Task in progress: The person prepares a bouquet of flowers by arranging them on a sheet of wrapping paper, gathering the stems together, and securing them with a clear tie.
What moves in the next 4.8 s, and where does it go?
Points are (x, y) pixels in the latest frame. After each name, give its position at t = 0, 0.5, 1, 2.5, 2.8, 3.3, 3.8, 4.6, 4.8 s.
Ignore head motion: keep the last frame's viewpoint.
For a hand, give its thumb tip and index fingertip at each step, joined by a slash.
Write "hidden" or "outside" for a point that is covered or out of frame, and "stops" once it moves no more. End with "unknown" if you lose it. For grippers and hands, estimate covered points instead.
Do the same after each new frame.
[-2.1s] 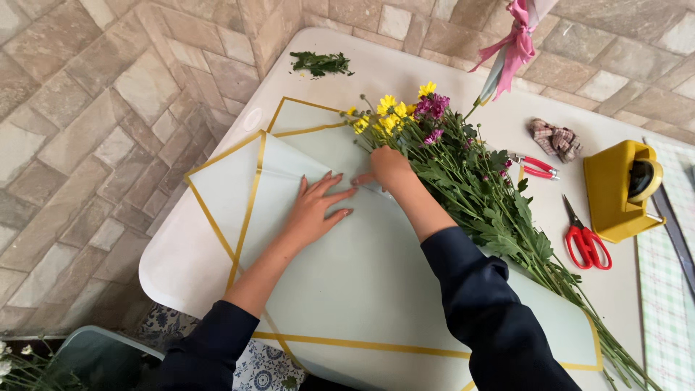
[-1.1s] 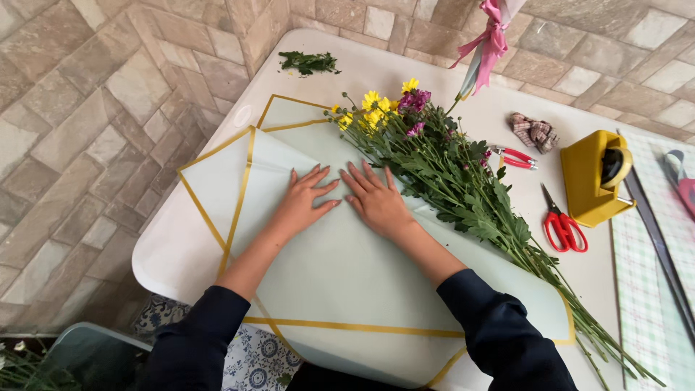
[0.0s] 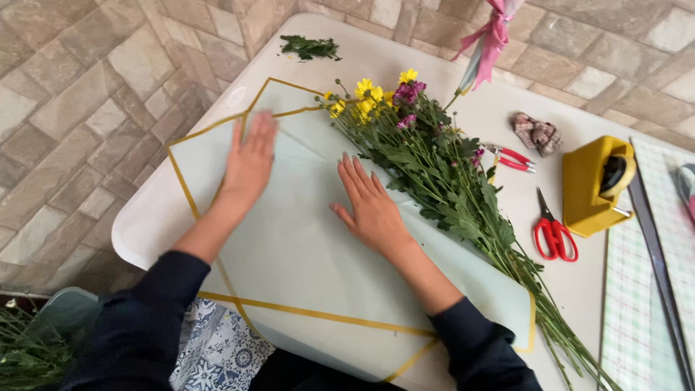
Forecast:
bunch of yellow and purple flowers: (434, 174) (434, 174) (434, 174) (457, 153) (456, 128) (363, 179) (349, 180) (356, 175) (350, 179)
left hand: (284, 160)/(275, 127) (355, 201)/(356, 170) (356, 202)/(357, 171) (458, 150)/(421, 167) (422, 136)/(423, 130) (324, 176)/(327, 171) (291, 194)/(273, 185) (288, 165)/(288, 159) (282, 168)/(285, 167)
right hand: (333, 205)/(342, 165) (377, 262)/(386, 219) (428, 312)/(456, 262) (517, 251)/(539, 214) (522, 242)/(546, 199) (425, 246)/(444, 207) (418, 238)/(434, 200) (421, 239)/(437, 194) (413, 241)/(431, 200)

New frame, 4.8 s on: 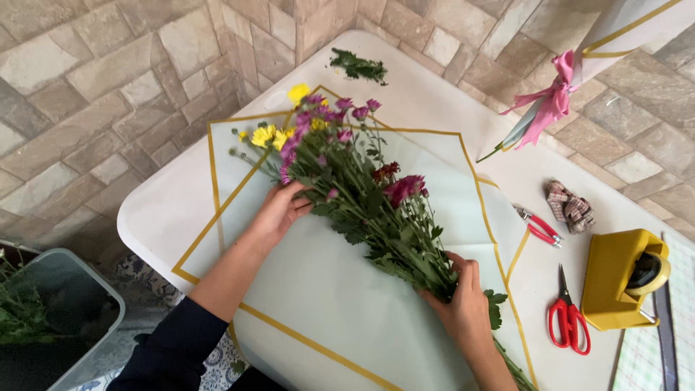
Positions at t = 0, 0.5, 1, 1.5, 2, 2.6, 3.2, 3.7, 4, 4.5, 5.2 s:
bunch of yellow and purple flowers: (371, 212) (374, 211) (383, 221) (379, 221) (376, 216) (375, 219) (372, 221) (365, 216) stops
left hand: (305, 185)/(307, 183) (298, 185)/(294, 180) (376, 214)/(373, 182) (365, 229)/(379, 176) (364, 209)/(384, 165) (348, 218)/(359, 200) (337, 222)/(354, 207) (337, 207)/(328, 180) (337, 205)/(331, 149) (352, 158)/(340, 135) (329, 172)/(311, 130)
right hand: (421, 291)/(450, 254) (424, 292)/(451, 254) (422, 298)/(454, 252) (419, 263)/(420, 240) (424, 261)/(426, 242) (426, 253)/(433, 233) (400, 253)/(402, 232) (392, 263)/(378, 243) (387, 261)/(379, 236) (394, 255)/(381, 233) (388, 254)/(388, 229)

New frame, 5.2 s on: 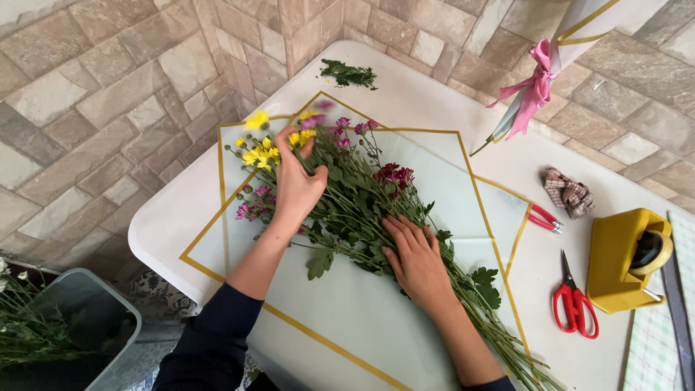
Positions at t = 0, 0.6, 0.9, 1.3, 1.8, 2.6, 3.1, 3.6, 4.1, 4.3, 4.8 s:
bunch of yellow and purple flowers: (356, 209) (357, 209) (355, 210) (357, 210) (355, 210) (348, 197) (359, 206) (364, 206) (364, 203) (356, 204) (353, 211)
left hand: (319, 171)/(299, 133) (312, 172)/(266, 137) (264, 168)/(238, 153) (249, 166)/(258, 166) (279, 142)/(267, 146) (278, 137)/(267, 130) (281, 137)/(265, 133) (402, 335)/(420, 308) (410, 359)/(437, 333) (418, 369)/(448, 334) (419, 360)/(434, 326)
right hand: (384, 247)/(383, 223) (367, 265)/(378, 223) (367, 267)/(381, 227) (374, 265)/(385, 232) (375, 269)/(383, 236) (361, 255)/(377, 213) (450, 321)/(472, 286) (457, 321)/(477, 290) (477, 318)/(487, 297) (465, 323)/(472, 302) (450, 317)/(460, 294)

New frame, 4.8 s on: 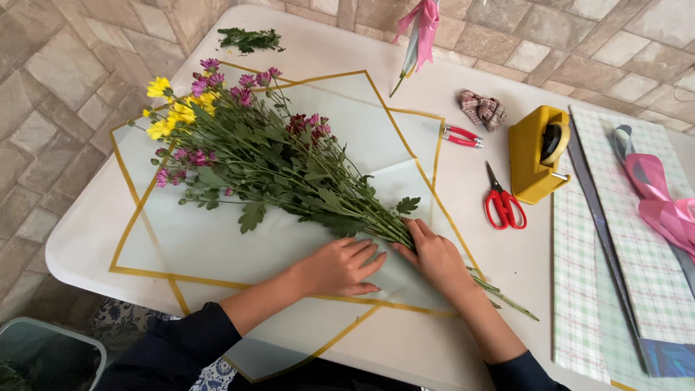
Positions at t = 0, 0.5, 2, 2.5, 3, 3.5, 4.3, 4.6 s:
strip of clear tape: hidden hidden (563, 176) (582, 190) (548, 204) (549, 205) (564, 207) (572, 220)
left hand: (377, 292)/(385, 259) (416, 286)/(423, 259) (553, 185)/(557, 165) (560, 186)/(567, 164) (549, 184)/(578, 177) (560, 184)/(572, 184) (563, 189)/(566, 188) (578, 192)/(567, 192)
right hand: (397, 247)/(401, 224) (413, 249)/(422, 216) (569, 163)/(565, 169) (590, 194)/(575, 200) (546, 218)/(546, 231) (542, 218)/(548, 237) (563, 224)/(570, 243) (597, 228)/(613, 256)

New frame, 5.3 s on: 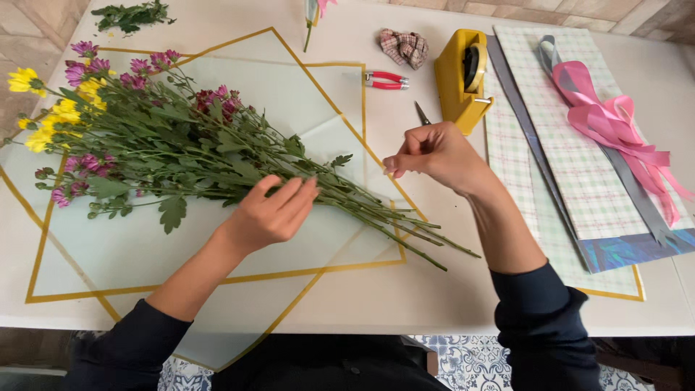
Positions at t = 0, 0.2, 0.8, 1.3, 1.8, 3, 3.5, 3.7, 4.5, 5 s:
bunch of yellow and purple flowers: (206, 152) (206, 152) (203, 150) (198, 152) (198, 153) (198, 151) (197, 149) stops
strip of clear tape: (382, 177) (362, 182) (315, 181) (307, 183) (315, 180) (303, 190) (302, 185) (300, 186) (309, 175) (309, 174)
left hand: (313, 193)/(312, 193) (309, 202)/(309, 179) (308, 210)/(310, 182) (304, 207)/(308, 183) (301, 209)/(308, 184) (295, 203)/(313, 171) (292, 206)/(299, 179) (290, 211)/(299, 178) (295, 210)/(299, 186) (293, 210)/(299, 187)
right hand: (389, 168)/(418, 172) (377, 178)/(404, 176) (321, 191)/(332, 174) (313, 189)/(325, 174) (321, 176)/(340, 160) (307, 208)/(310, 191) (308, 208)/(306, 192) (305, 208)/(304, 187) (312, 172)/(321, 172) (315, 170)/(321, 174)

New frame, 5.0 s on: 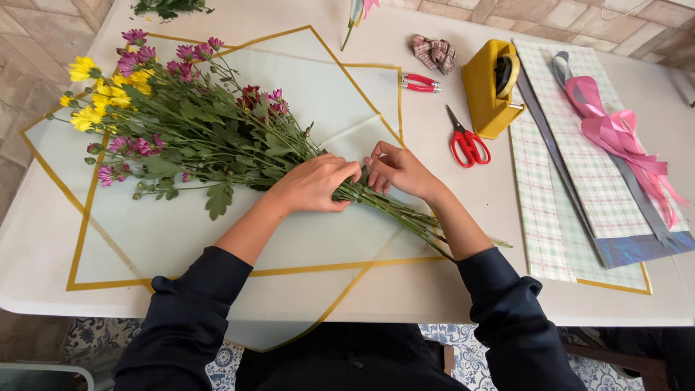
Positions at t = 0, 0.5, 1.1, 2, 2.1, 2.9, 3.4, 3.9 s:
right hand: (368, 164)/(371, 168) (366, 165)/(370, 173) (368, 164)/(372, 174) (371, 159)/(371, 167) (373, 160)/(373, 166) (367, 162)/(374, 162) (378, 168)/(382, 164) (379, 161)/(384, 160)

